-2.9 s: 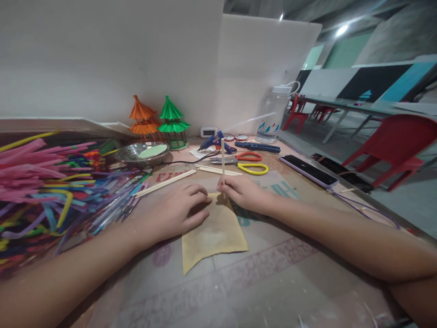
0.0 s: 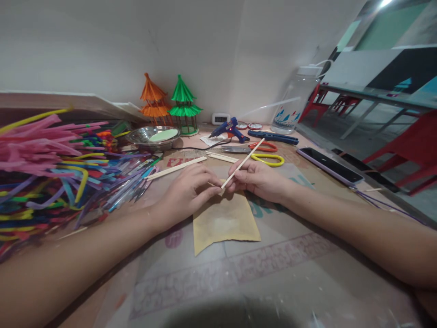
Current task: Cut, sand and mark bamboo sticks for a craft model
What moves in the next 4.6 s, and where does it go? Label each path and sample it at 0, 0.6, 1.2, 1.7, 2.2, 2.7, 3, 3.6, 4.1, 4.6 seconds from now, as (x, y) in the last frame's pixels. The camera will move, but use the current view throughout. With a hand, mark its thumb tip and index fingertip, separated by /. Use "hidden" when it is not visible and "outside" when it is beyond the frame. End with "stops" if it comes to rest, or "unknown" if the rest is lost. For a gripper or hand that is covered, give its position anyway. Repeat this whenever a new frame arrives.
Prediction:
flat bamboo stick: (243, 163) (255, 151) (242, 162) (237, 163) (236, 165) (235, 169) (235, 164) (233, 163) (231, 164) (233, 170)
left hand: (220, 188)/(222, 191) (223, 206)/(227, 195) (222, 204)/(225, 197) stops
right hand: (234, 174)/(231, 175) (233, 179)/(240, 181) (230, 194)/(230, 201) (229, 196)/(228, 204) (228, 195)/(227, 204) (227, 196)/(226, 205) (226, 192)/(227, 201) (226, 193)/(226, 201) (226, 194)/(225, 203) (224, 196)/(225, 204)

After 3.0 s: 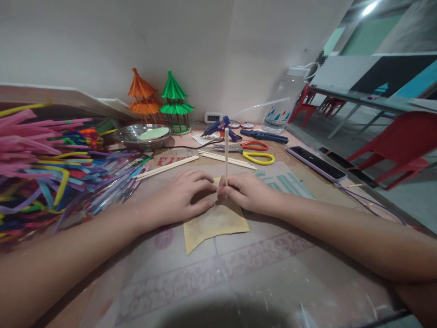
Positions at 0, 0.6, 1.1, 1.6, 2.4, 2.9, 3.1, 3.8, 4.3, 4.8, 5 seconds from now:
flat bamboo stick: (227, 162) (225, 162) (222, 162) (225, 169) (244, 153) (245, 155) (246, 155) (231, 154) (227, 154) (230, 156) (226, 163)
right hand: (218, 191)/(218, 199) (217, 192)/(218, 199) (217, 193)/(217, 201) (216, 195)/(217, 203) (230, 163)/(230, 177) (236, 161)/(237, 168) (238, 162)/(237, 168) (221, 179)/(226, 187) (221, 181)/(224, 187) (221, 183)/(222, 191) (220, 183)/(222, 191)

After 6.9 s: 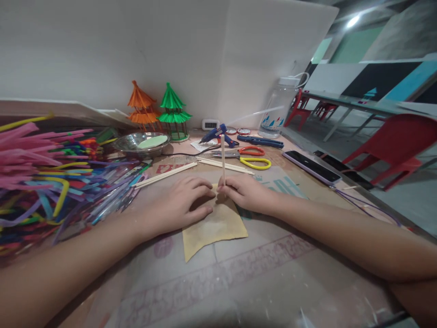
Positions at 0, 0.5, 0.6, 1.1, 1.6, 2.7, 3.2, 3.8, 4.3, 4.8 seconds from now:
flat bamboo stick: (223, 166) (223, 170) (223, 163) (224, 169) (237, 158) (226, 160) (224, 162) (225, 163) (224, 160) (224, 169)
right hand: (218, 191)/(218, 198) (217, 191)/(217, 199) (218, 189)/(218, 196) (216, 192)/(218, 199) (226, 165)/(228, 175) (219, 183)/(219, 189) (219, 183)/(219, 189) (219, 184)/(218, 190) (219, 183)/(219, 189) (219, 187)/(218, 193)

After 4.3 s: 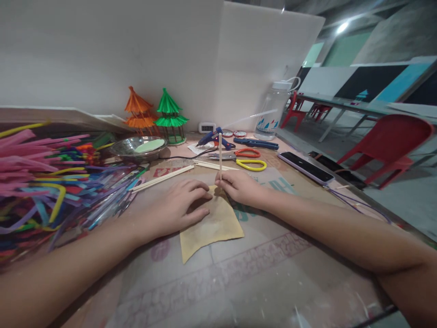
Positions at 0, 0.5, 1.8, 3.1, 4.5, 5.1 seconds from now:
flat bamboo stick: (221, 163) (220, 172) (237, 156) (219, 169) (217, 170) (234, 156)
right hand: (216, 185)/(216, 191) (215, 189)/(215, 195) (229, 163)/(228, 170) (214, 188)/(213, 193) (213, 191)/(212, 197) (223, 163)/(224, 173)

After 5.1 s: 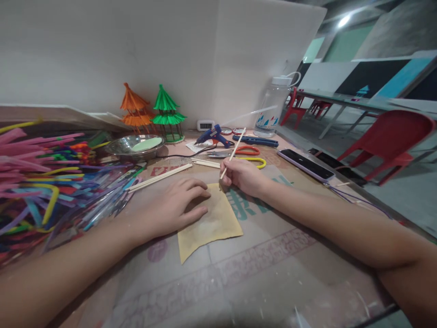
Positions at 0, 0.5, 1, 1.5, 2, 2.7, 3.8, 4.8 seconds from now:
flat bamboo stick: (233, 154) (235, 154) (211, 160) (211, 160) hidden hidden hidden hidden
flat bamboo stick: hidden hidden hidden (166, 172) (198, 184) (239, 150) (221, 159) (223, 174)
left hand: (207, 208)/(210, 199) (207, 208)/(210, 199) (176, 177)/(175, 177) (163, 176)/(163, 180) (191, 188)/(190, 190) (199, 205)/(209, 194) (201, 205)/(210, 195) (205, 216)/(213, 206)
right hand: (221, 161)/(222, 171) (225, 165)/(224, 169) (221, 174)/(233, 180) (224, 176)/(226, 174) (220, 180)/(214, 171) (218, 174)/(220, 180) (214, 186)/(217, 191) (215, 200)/(216, 208)

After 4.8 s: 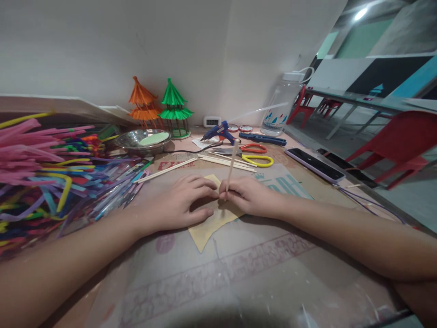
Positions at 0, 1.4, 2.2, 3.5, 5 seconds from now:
flat bamboo stick: (231, 170) (230, 176) (224, 175) (243, 155) (222, 159)
left hand: (212, 212)/(220, 203) (212, 211)/(218, 204) (213, 211)/(218, 204) (212, 211)/(220, 201) (172, 173)/(171, 176)
right hand: (222, 196)/(223, 204) (220, 197)/(222, 206) (221, 198)/(221, 207) (233, 161)/(235, 170) (233, 170)/(231, 163)

